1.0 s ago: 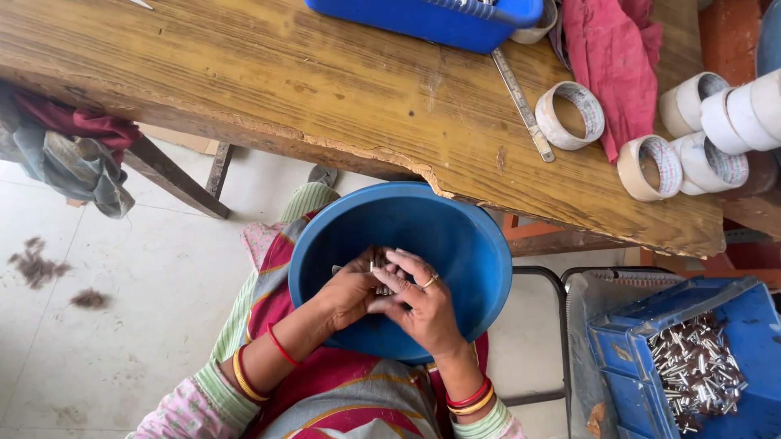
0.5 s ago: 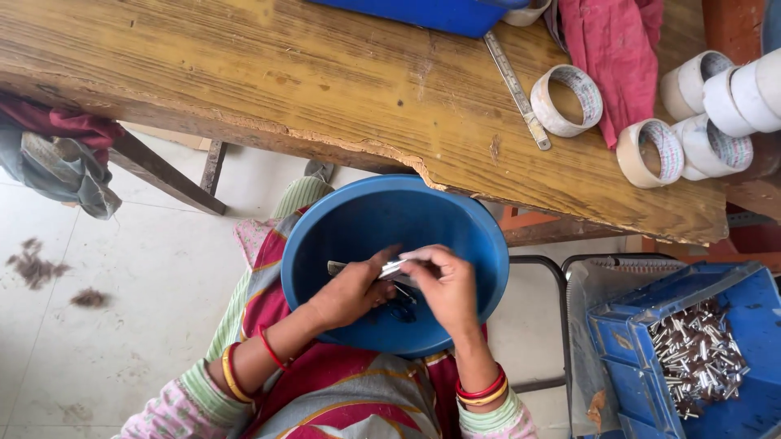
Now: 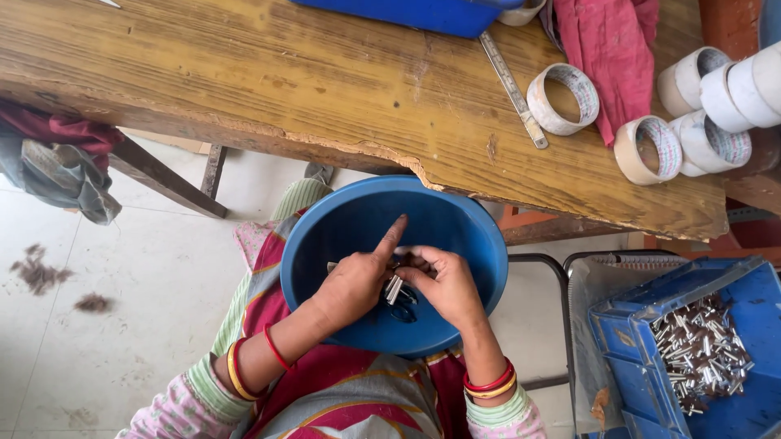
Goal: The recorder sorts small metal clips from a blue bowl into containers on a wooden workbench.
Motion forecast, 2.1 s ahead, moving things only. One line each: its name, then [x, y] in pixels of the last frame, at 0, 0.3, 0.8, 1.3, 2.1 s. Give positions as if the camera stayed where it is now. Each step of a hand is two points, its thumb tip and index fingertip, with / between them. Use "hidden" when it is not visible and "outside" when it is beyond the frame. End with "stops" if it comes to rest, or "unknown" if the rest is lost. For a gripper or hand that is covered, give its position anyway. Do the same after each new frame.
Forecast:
bunch of small silver metal clips: [394, 288] [413, 271] [343, 284] [344, 286] [380, 297]
left hand: [389, 273]/[397, 216] [365, 286]/[380, 246] [358, 256]/[369, 252] [343, 260]/[348, 251] [375, 273]/[382, 262]
right hand: [400, 271]/[396, 260] [416, 259]/[415, 254] [400, 269]/[405, 269] [385, 303]/[384, 289] [364, 313]/[375, 255]

